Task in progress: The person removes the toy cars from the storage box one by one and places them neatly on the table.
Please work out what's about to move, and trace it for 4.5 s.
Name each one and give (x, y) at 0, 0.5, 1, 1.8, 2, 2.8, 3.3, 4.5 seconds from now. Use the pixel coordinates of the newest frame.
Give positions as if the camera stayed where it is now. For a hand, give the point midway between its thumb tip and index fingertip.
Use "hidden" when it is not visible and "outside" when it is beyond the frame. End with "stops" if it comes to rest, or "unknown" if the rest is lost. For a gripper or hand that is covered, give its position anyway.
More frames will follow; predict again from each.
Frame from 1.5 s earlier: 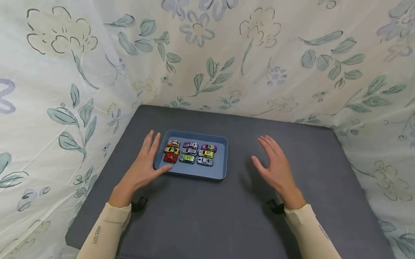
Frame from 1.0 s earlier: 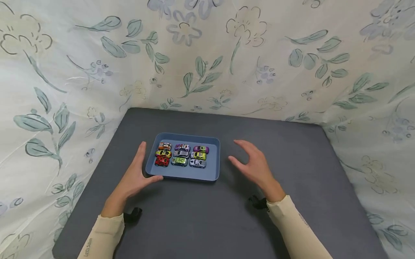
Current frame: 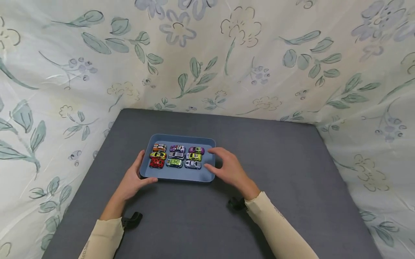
white and blue toy car: (193, 165) (193, 165) (193, 165) (194, 164) (193, 164) (200, 162) (206, 162) (225, 163)
right hand: (208, 160) (199, 162) (196, 164) (197, 166) (198, 166) (204, 164) (211, 163) (231, 164)

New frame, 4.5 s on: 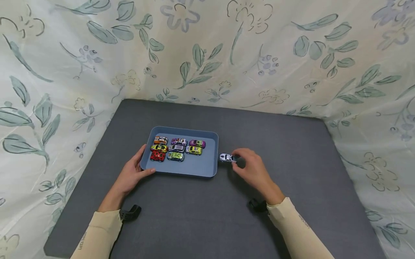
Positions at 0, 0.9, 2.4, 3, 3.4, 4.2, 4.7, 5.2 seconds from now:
white and blue toy car: (228, 158) (227, 165) stops
right hand: (234, 160) (234, 167) (227, 155) (215, 150) (208, 149) (200, 152) stops

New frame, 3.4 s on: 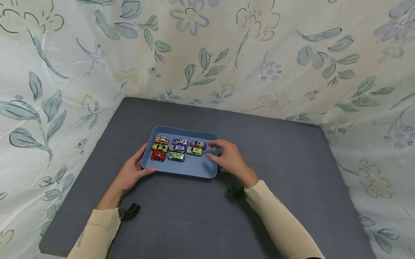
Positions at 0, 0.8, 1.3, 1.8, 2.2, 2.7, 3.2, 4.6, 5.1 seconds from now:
yellow and white toy car: (195, 151) (195, 151) (194, 153) (195, 152) (195, 152) (199, 150) (206, 148) (222, 148) (227, 149)
right hand: (209, 150) (201, 153) (199, 155) (198, 154) (198, 154) (203, 153) (210, 152) (226, 151) (230, 152)

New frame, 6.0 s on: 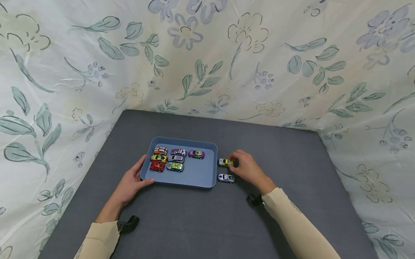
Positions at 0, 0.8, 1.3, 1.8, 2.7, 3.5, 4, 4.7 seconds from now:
right hand: (230, 164) (230, 167) (229, 167) (228, 158) (212, 153) (202, 154) stops

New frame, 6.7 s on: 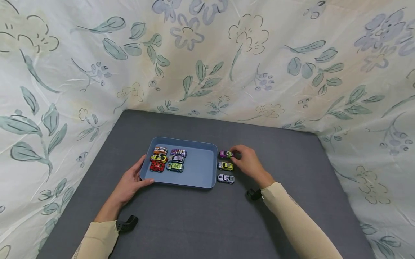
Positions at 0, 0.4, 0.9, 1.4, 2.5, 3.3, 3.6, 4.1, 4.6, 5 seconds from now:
right hand: (233, 155) (231, 157) (231, 158) (230, 154) (195, 158) (183, 163) (181, 165) (180, 169) (182, 170) (185, 168)

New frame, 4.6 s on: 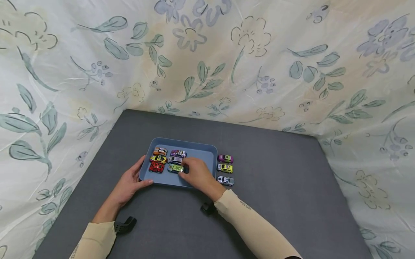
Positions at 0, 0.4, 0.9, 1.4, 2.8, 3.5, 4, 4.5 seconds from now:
lime green patterned toy car: (176, 168) (179, 166) (186, 166) (198, 165) (233, 171) (244, 177) (244, 181) (245, 182)
right hand: (181, 172) (184, 169) (192, 169) (204, 169) (240, 173) (251, 180) (251, 184) (252, 184)

